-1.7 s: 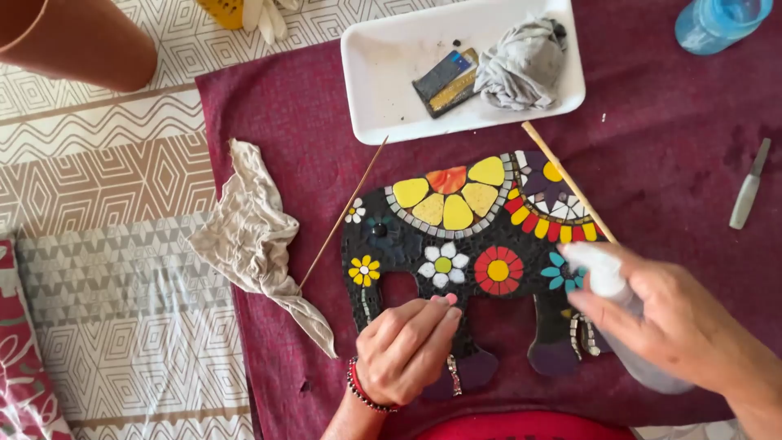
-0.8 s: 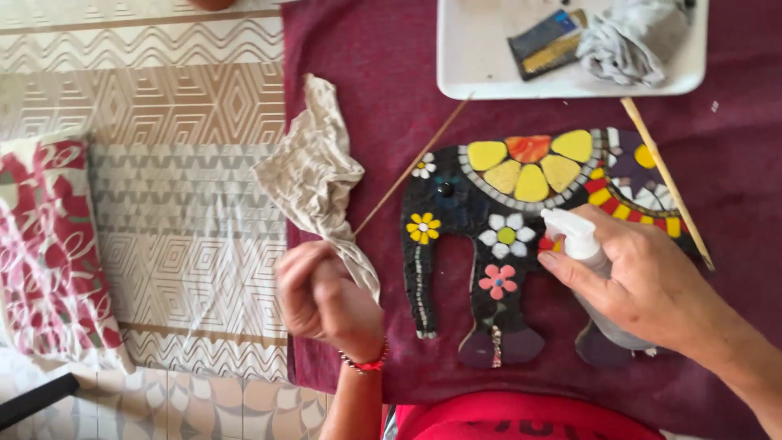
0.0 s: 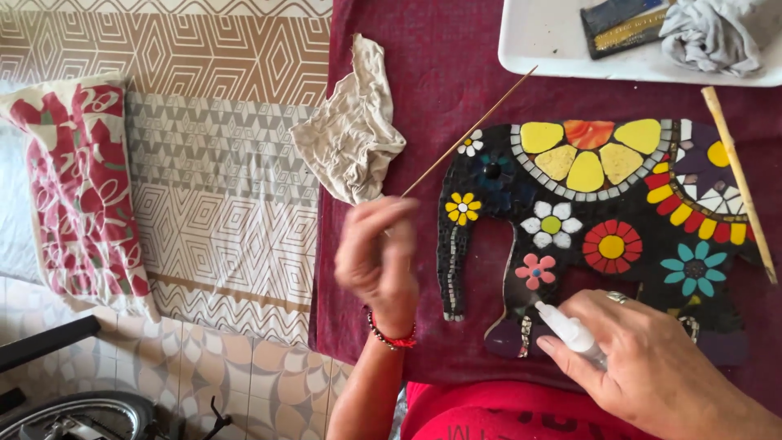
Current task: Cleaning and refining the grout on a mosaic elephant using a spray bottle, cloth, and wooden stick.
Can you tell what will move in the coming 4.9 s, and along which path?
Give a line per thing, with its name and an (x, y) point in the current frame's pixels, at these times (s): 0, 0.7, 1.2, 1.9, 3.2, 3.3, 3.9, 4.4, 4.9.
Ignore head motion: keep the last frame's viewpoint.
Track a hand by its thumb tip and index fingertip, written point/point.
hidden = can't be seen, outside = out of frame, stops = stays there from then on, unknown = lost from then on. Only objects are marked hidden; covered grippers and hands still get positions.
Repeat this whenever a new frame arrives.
clear spray bottle: (599, 354) (643, 408) (774, 389) outside (741, 278) (710, 261) (646, 237) (603, 235) (582, 240)
left hand: (400, 217)/(409, 208) (416, 230)/(436, 211) (409, 224)/(430, 214) (410, 220)/(430, 210) (393, 221)/(418, 214) (388, 223)/(413, 214) (352, 238)/(381, 229) (342, 242)/(369, 231) (334, 244)/(363, 232)
right hand: (545, 346)/(567, 327) (597, 407)/(604, 368) (722, 361)/(750, 361) (731, 406)/(757, 407) (681, 257)/(698, 198) (658, 250)/(661, 196) (593, 223)/(618, 180) (552, 240)/(559, 196) (529, 244)/(569, 232)

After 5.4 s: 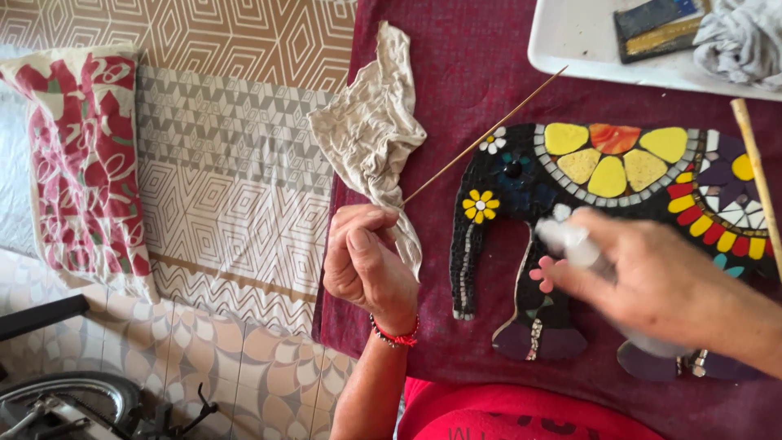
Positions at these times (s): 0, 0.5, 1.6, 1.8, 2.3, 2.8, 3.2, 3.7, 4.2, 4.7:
clear spray bottle: (611, 287) (582, 344) (740, 346) (739, 369) (711, 349) outside outside outside stops
beige cloth rag: (370, 128) (370, 128) (370, 128) (370, 128) (370, 128) (370, 128) (382, 117) (580, 219) (508, 202) (405, 128)
thin wooden skewer: (484, 136) (484, 136) (484, 136) (484, 136) (484, 136) (484, 136) (510, 116) outside outside outside
left hand: (355, 234)/(382, 223) (353, 234)/(383, 224) (365, 224)/(395, 221) (364, 226)/(389, 218) (397, 216)/(431, 213) (441, 188)/(444, 158) (455, 185)/(463, 165) outside (628, 251)/(651, 250) (399, 128)/(402, 108)
right hand: (544, 276)/(570, 260) (538, 354)/(550, 334) (732, 313)/(723, 293) (736, 338)/(737, 300) (714, 327)/(732, 331) outside outside outside outside (712, 203)/(729, 203)

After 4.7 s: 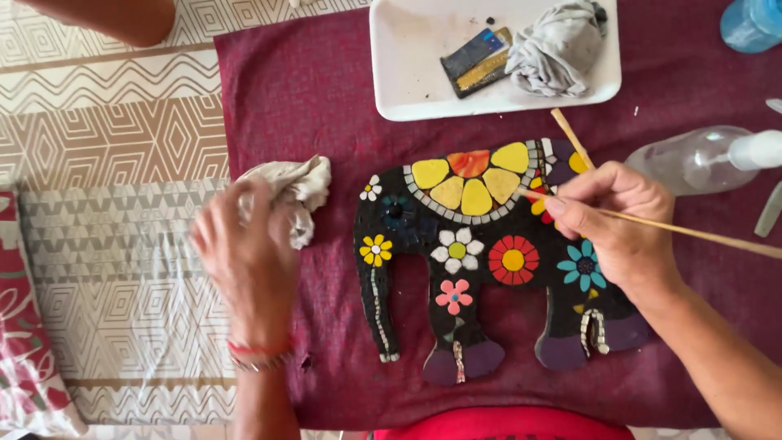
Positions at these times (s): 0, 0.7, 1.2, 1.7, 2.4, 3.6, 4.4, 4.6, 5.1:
thin wooden skewer: (654, 224) (595, 214) (566, 203) (564, 207) (563, 204) (535, 190) (545, 181) (548, 181) (536, 244)
left hand: (272, 201)/(266, 184) (317, 240)/(325, 231) (317, 245)/(323, 233) (313, 246)/(322, 234) (309, 248)/(320, 236) (297, 254)/(316, 240) (303, 253)/(322, 240) (308, 252)/(322, 240) (430, 308)/(454, 276)
right hand: (552, 205)/(565, 202) (509, 226)/(525, 226) (479, 219)/(492, 218) (488, 223)/(507, 223) (488, 222)/(503, 222) (447, 204)/(457, 207) (451, 202)/(463, 201) (462, 203)/(469, 205) (468, 161)/(481, 177)

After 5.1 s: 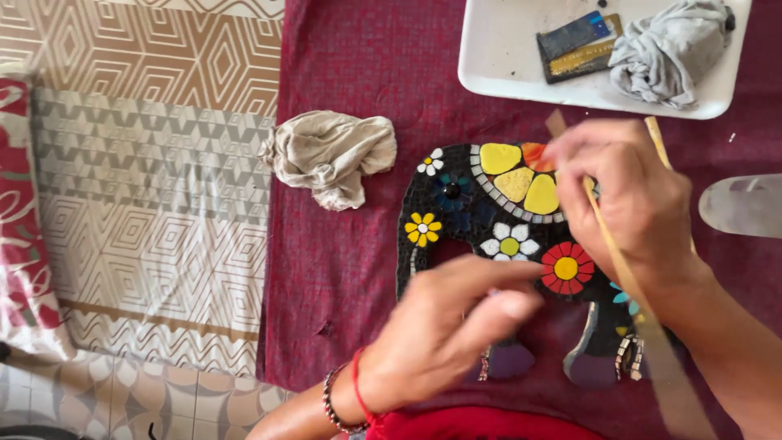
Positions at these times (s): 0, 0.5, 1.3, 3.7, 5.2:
clear spray bottle: (745, 205) (745, 205) (745, 205) (733, 239) (574, 283)
thin wooden skewer: (617, 257) (600, 175) (623, 246) (434, 297) (408, 299)
left hand: (519, 306)/(537, 275) (539, 218)/(547, 203) (378, 206)/(389, 193) (441, 302)/(427, 338) (417, 306)/(418, 336)
right hand: (564, 152)/(577, 173) (631, 187)/(617, 144) (526, 223)/(549, 227) (680, 241)/(680, 234) (498, 267)/(505, 259)

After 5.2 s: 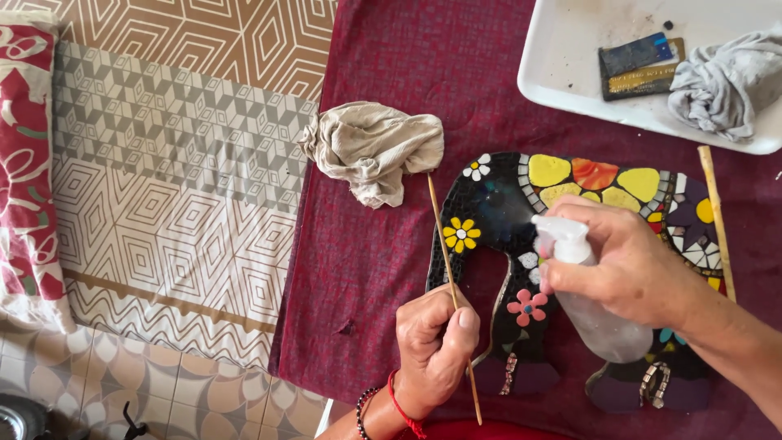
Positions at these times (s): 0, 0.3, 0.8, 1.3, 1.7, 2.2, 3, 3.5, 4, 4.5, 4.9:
clear spray bottle: (596, 299) (599, 302) (721, 272) (777, 232) (756, 242) stops
thin wooden skewer: (455, 299) (458, 299) (473, 298) (672, 320) outside (640, 214) (600, 241) (605, 239) (600, 232) (610, 237) (609, 239)
left hand: (466, 308)/(460, 339) (470, 306)/(461, 339) (482, 301)/(463, 339) (683, 329)/(641, 354) outside (590, 355)/(574, 305) (492, 307)/(464, 254) stops
right hand: (540, 276)/(549, 269) (544, 279)/(528, 241) (750, 251)/(702, 240) outside outside (515, 196)/(529, 192) (502, 214)/(526, 224) (512, 206)/(530, 218) (502, 206)/(518, 217) (505, 220)/(522, 227) (500, 209)/(515, 217)

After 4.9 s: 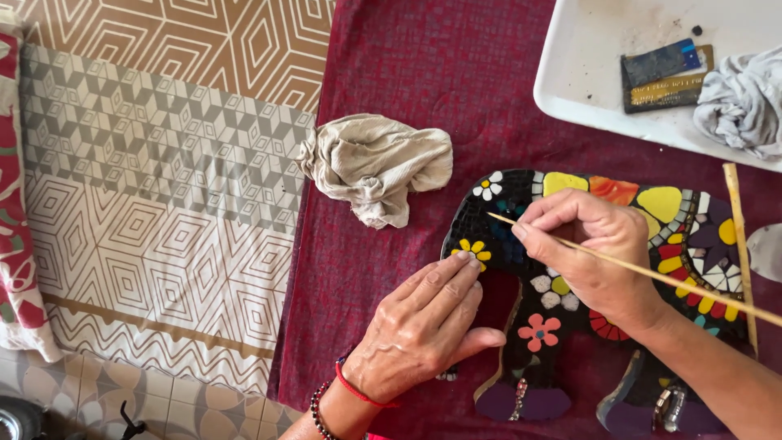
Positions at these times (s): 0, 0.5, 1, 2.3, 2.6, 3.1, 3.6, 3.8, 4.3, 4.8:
thin wooden skewer: (635, 269) (633, 270) (635, 277) (652, 277) (654, 265) (659, 253) (654, 264) (656, 268) (668, 290) (661, 296)
left hand: (509, 337)/(481, 288) (508, 337)/(480, 288) (508, 335)/(481, 287) (506, 336)/(479, 289) (507, 335)/(480, 289) (508, 336)/(481, 291) (505, 333)/(480, 289) (507, 334)/(483, 286) (524, 351)/(503, 274) (522, 348)/(501, 272)
right hand: (516, 230)/(531, 240) (514, 237)/(532, 246) (516, 240)/(534, 251) (536, 218)/(552, 231) (539, 225)/(556, 234) (544, 213)/(558, 222) (535, 225)/(550, 236) (536, 226)/(554, 238) (546, 247)/(559, 260) (549, 256)/(575, 269)

